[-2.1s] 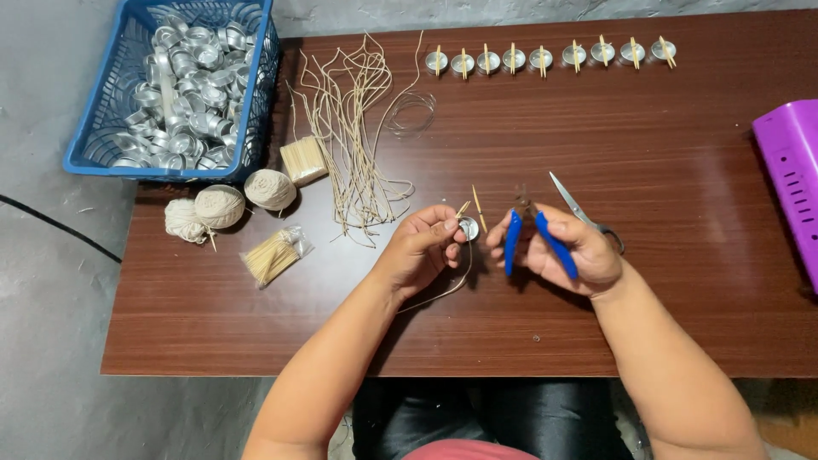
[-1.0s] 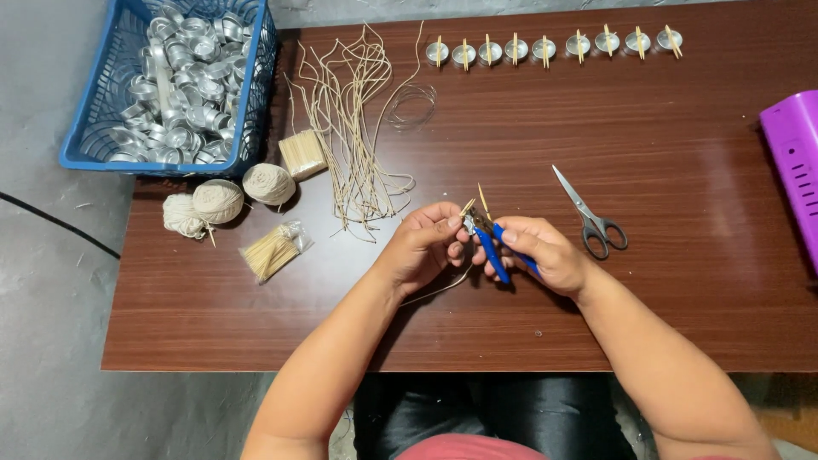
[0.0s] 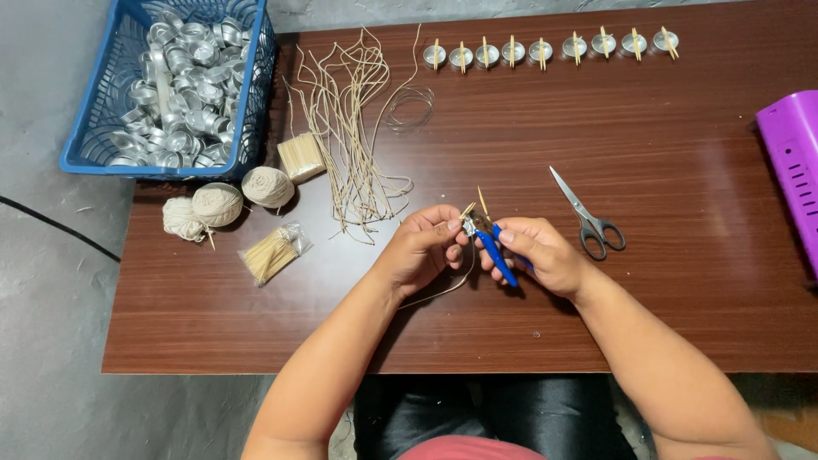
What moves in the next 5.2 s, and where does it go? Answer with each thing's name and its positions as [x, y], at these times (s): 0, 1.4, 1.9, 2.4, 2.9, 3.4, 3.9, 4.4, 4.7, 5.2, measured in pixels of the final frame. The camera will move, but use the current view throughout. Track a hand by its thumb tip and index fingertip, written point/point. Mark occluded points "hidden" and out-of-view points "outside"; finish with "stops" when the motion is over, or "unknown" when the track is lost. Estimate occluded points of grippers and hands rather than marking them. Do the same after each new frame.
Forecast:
blue-handled cutting pliers: [496, 245] [522, 217] [540, 216] stops
black-handled scissors: [584, 216] [584, 216] [584, 216] [584, 216] [584, 216] [584, 216] [584, 216] [584, 216] [604, 221] [632, 195]
toothpick pair clamping a wick: [464, 215] [460, 206] [480, 230] [489, 233] [487, 234] [469, 212] [416, 184] [430, 186] stops
long cream wick string: [459, 285] [459, 274] [466, 287] [492, 302] [500, 300] [493, 283] [542, 246] [539, 247] [539, 248] [533, 254]
left hand: [460, 220]/[462, 219] [452, 215]/[455, 208] [473, 237]/[470, 231] [481, 240]/[482, 247] [481, 238]/[487, 246] [464, 226]/[471, 227] [414, 200]/[423, 202] [427, 204]/[431, 209] [426, 202]/[431, 207] [432, 201]/[437, 203]
right hand: [501, 232]/[483, 246] [508, 235]/[520, 194] [488, 236]/[475, 223] [487, 238]/[482, 236] [488, 238]/[486, 236] [497, 225]/[494, 230] [526, 231]/[526, 241] [584, 232]/[594, 195] [591, 245]/[586, 198] [604, 212]/[605, 185]

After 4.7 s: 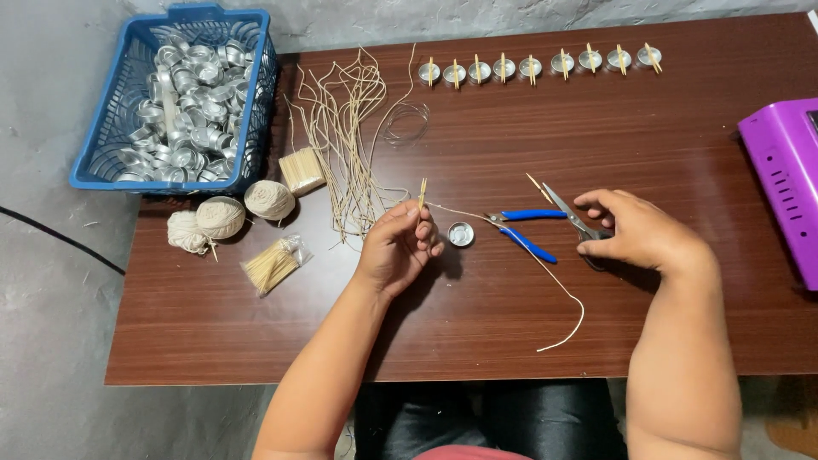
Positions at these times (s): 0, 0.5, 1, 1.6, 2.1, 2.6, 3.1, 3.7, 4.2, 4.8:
black-handled scissors: [578, 225] [600, 201] [598, 203] [599, 197] [610, 186] [501, 245] [490, 247] [488, 245] [488, 247] [522, 212]
toothpick pair clamping a wick: [422, 197] [423, 193] [423, 194] [423, 196] [423, 198] [424, 200] [433, 208] [432, 207] [435, 209] [429, 203]
long cream wick string: [530, 256] [525, 261] [518, 265] [517, 265] [517, 265] [518, 272] [529, 289] [532, 290] [533, 291] [512, 275]
left hand: [421, 213]/[425, 218] [426, 212]/[431, 213] [431, 213]/[436, 207] [428, 215]/[429, 213] [428, 217]/[429, 216] [427, 214]/[433, 212] [438, 222]/[442, 223] [437, 221]/[442, 222] [439, 221]/[444, 222] [434, 218]/[439, 217]
right hand: [582, 253]/[576, 207] [594, 220]/[595, 194] [609, 229]/[596, 194] [605, 222]/[605, 185] [621, 211]/[612, 193] [519, 282]/[486, 258] [508, 279]/[481, 264] [499, 280]/[481, 264] [499, 280]/[482, 265] [507, 248]/[507, 209]

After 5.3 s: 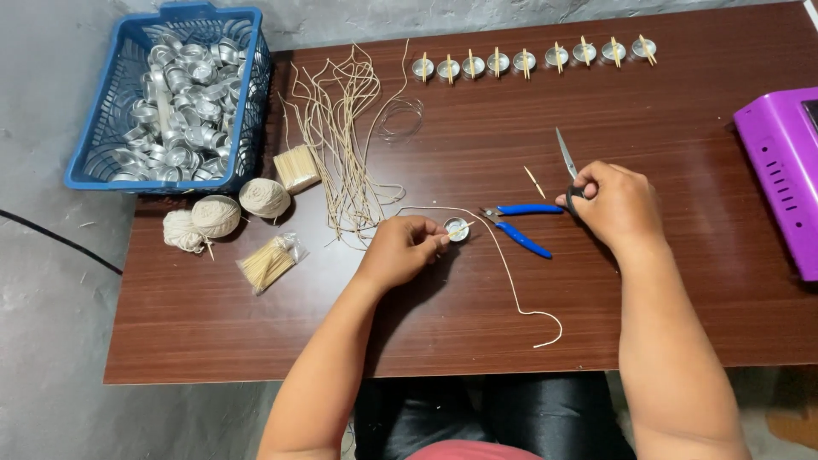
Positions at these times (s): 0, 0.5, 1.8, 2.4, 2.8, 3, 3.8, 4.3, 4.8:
toothpick pair clamping a wick: [458, 230] [453, 232] [462, 226] [469, 234] [468, 236] [469, 235] [477, 226] stops
left hand: [445, 241]/[447, 239] [444, 238]/[443, 242] [449, 237]/[446, 235] [454, 237]/[451, 239] [454, 240]/[455, 241] [458, 237]/[457, 238] [467, 239]/[461, 243] [467, 239]/[459, 243] [472, 244]/[473, 242]
right hand: [576, 198]/[580, 190] [602, 194]/[582, 196] [521, 198]/[516, 187] [481, 234]/[475, 229] [480, 228]/[475, 228] [479, 230]/[477, 228] [473, 231]/[472, 230] [477, 231]/[479, 234] [476, 233]/[478, 236]

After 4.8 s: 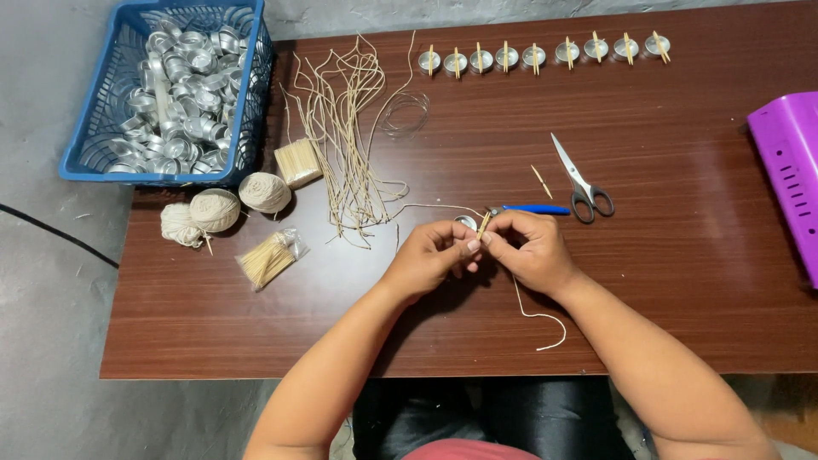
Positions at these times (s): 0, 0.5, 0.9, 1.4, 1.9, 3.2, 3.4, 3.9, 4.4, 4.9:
toothpick pair clamping a wick: [483, 226] [484, 227] [483, 232] [465, 219] [460, 231] [462, 231] stops
left hand: [477, 244]/[478, 242] [478, 244]/[481, 242] [478, 245]/[481, 244] [457, 235]/[457, 229] [455, 239]/[451, 237] [459, 249]/[453, 236] [459, 250]/[453, 235] [463, 246]/[453, 233] [459, 250]/[446, 233] [453, 246]/[448, 238]
right hand: [482, 233]/[484, 236] [484, 233]/[488, 238] [492, 223]/[485, 222] [492, 216]/[489, 212] [496, 216]/[491, 213] [493, 221]/[488, 216] [490, 230]/[489, 215] [483, 238]/[482, 225] stops

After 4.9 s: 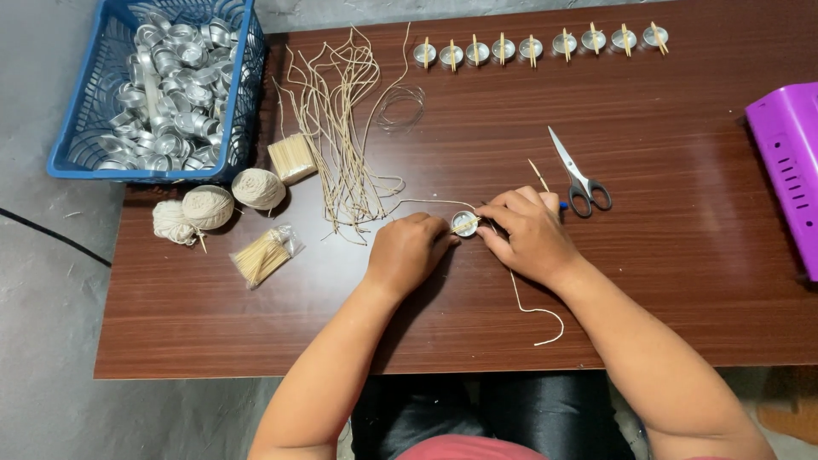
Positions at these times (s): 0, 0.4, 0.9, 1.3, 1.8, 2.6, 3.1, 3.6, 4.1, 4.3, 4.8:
toothpick pair clamping a wick: [464, 226] [464, 227] [462, 227] [466, 218] [639, 82] [667, 76] [667, 76] [659, 76] stops
small aluminum tealight cup: [464, 224] [464, 224] [464, 224] [472, 217] [642, 85] [664, 79] [664, 79] [658, 80] stops
long cream wick string: [513, 273] [513, 273] [513, 273] [513, 273] [513, 273] [513, 273] [513, 273] [513, 273] [513, 273] [513, 273] [488, 281]
left hand: [449, 242]/[445, 234] [450, 240]/[444, 232] [452, 257]/[435, 224] [447, 253]/[431, 226] [458, 246]/[430, 235] [458, 247]/[427, 238] [457, 247]/[429, 237] [446, 233]/[435, 235] [418, 212]/[424, 210] [435, 229]/[440, 223] [489, 297]/[499, 272]
right hand: [480, 230]/[480, 216] [480, 233]/[477, 215] [465, 245]/[458, 205] [470, 234]/[469, 199] [629, 89]/[659, 67] [649, 83]/[686, 75] [648, 82]/[690, 73] [590, 148]/[594, 137] [521, 267]/[533, 258] [538, 319]/[549, 310] [510, 288]/[517, 287]

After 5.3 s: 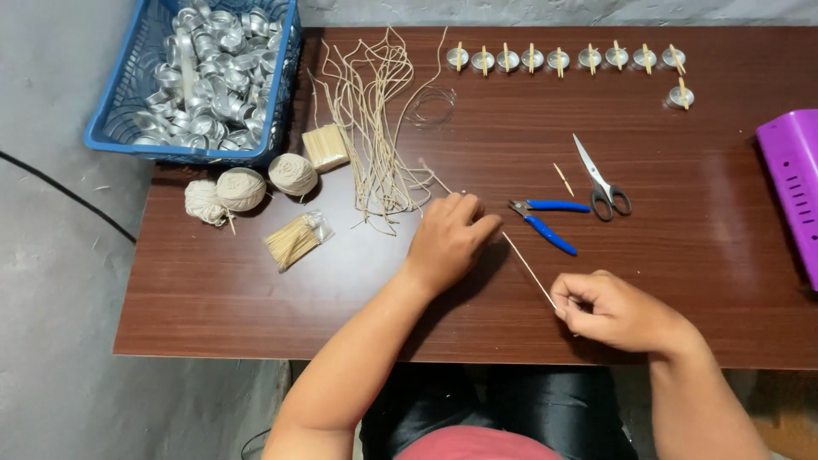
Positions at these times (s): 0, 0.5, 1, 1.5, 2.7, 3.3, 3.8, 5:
black-handled scissors: [599, 180] [599, 180] [599, 180] [599, 180] [611, 170] [511, 226] [506, 229] [503, 230]
long cream wick string: [524, 262] [500, 274] [477, 270] [435, 285] stops
left hand: [493, 224]/[489, 227] [507, 248]/[519, 238] [506, 246]/[494, 250] [474, 207]/[479, 210] [478, 207]/[478, 211] [465, 192]/[470, 193] [473, 200]/[476, 206] [469, 203]/[473, 205]
right hand: [554, 308]/[570, 320] [542, 210]/[517, 206] [541, 186]/[538, 182] [569, 190]/[570, 172] [624, 197]/[626, 159] [507, 266]/[504, 237] [505, 263]/[505, 242] [503, 264]/[503, 249]

